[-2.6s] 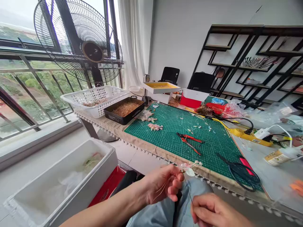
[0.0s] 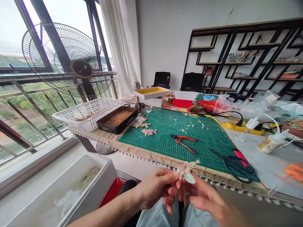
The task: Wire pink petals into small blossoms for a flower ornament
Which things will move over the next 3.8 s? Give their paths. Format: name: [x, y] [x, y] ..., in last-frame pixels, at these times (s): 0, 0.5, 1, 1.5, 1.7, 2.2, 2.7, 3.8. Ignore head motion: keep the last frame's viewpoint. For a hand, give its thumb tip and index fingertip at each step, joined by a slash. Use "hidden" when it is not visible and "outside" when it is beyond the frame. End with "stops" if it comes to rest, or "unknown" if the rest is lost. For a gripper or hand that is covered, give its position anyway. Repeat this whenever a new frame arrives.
pink flower ornament with pale green leaf: [186, 172] [194, 175] [196, 177] [196, 183] [199, 187] [196, 183] [196, 182] [190, 186]
left hand: [183, 173]/[180, 188] [189, 177]/[187, 190] [189, 180]/[187, 200] [194, 185]/[194, 205] [199, 192]/[195, 210] [193, 188]/[192, 200] [191, 182]/[191, 203] [182, 186]/[178, 196]

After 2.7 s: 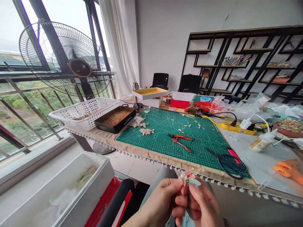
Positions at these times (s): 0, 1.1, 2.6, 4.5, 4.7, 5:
pink flower ornament with pale green leaf: [190, 177] [185, 182] [184, 180] [183, 176] [180, 173] [179, 172]
left hand: [185, 177]/[185, 197] [177, 181]/[173, 192] [175, 179]/[170, 187] [180, 176]/[184, 192] [176, 175]/[176, 191] [175, 176]/[171, 191]
right hand: [188, 181]/[182, 182] [197, 194]/[200, 207] unknown

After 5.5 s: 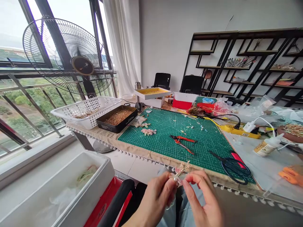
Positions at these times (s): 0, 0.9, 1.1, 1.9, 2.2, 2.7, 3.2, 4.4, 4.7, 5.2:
pink flower ornament with pale green leaf: [179, 175] [184, 186] [184, 182] [189, 187] [186, 183] [180, 174] [184, 187] [187, 175] [195, 182] [189, 182]
left hand: [177, 178]/[174, 195] [185, 184]/[182, 200] [183, 182]/[180, 195] [189, 188]/[185, 201] [186, 183]/[182, 195] [177, 174]/[175, 188] [174, 186]/[174, 197] [183, 178]/[181, 189] [188, 185]/[186, 194] [185, 180]/[185, 200]
right hand: [188, 182]/[186, 186] [188, 178]/[188, 187] [198, 182]/[193, 173] [191, 185]/[188, 190] [190, 174]/[188, 181] [200, 188]/[188, 180] [205, 189]/[207, 208] [188, 177]/[182, 177] [194, 187]/[190, 182] [195, 185]/[194, 198]

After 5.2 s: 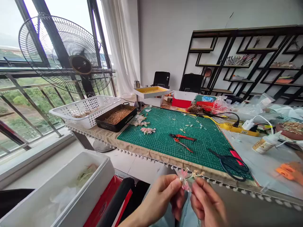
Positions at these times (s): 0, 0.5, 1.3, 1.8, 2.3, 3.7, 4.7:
thin pale green thread: hidden [194, 188] [196, 176] [198, 170] [199, 203] hidden [194, 190]
left hand: [183, 177]/[183, 196] [175, 177]/[172, 191] [178, 174]/[178, 189] [179, 182]/[176, 192] [187, 179]/[183, 198] [184, 180]/[182, 199] [182, 181]/[180, 201]
right hand: [193, 182]/[192, 194] [199, 186]/[197, 201] [182, 172]/[186, 181] [200, 163]/[203, 176] [203, 217]/outside [183, 189]/[190, 207] [198, 196]/[194, 205]

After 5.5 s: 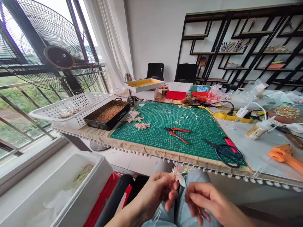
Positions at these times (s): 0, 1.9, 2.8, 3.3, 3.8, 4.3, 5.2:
pink flower ornament with pale green leaf: [178, 175] [150, 139] [157, 151] [172, 167] [175, 173] [174, 175] [174, 176]
black scissors: [225, 153] hidden [218, 152] [228, 151] stops
thin pale green thread: [187, 187] hidden [180, 180] [180, 180] hidden hidden hidden
left hand: [176, 172]/[176, 190] [148, 142]/[155, 144] [155, 153]/[160, 160] [171, 168]/[173, 182] [174, 172]/[176, 189] [173, 174]/[176, 190] [174, 177]/[175, 192]

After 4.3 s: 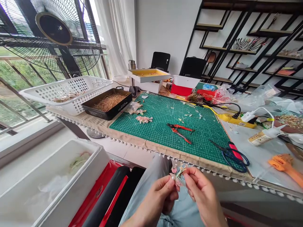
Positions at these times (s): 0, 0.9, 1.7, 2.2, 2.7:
pink flower ornament with pale green leaf: [177, 175] [177, 176] [174, 160] [177, 160] [179, 161]
thin pale green thread: hidden hidden [182, 178] [191, 156] [185, 167]
left hand: [176, 175]/[177, 190] [177, 178]/[176, 192] [175, 162]/[175, 173] [178, 161]/[179, 172] [178, 162]/[179, 174]
right hand: [183, 172]/[181, 176] [182, 172]/[184, 180] [184, 171]/[181, 182] [190, 157]/[187, 163] [187, 168]/[187, 181]

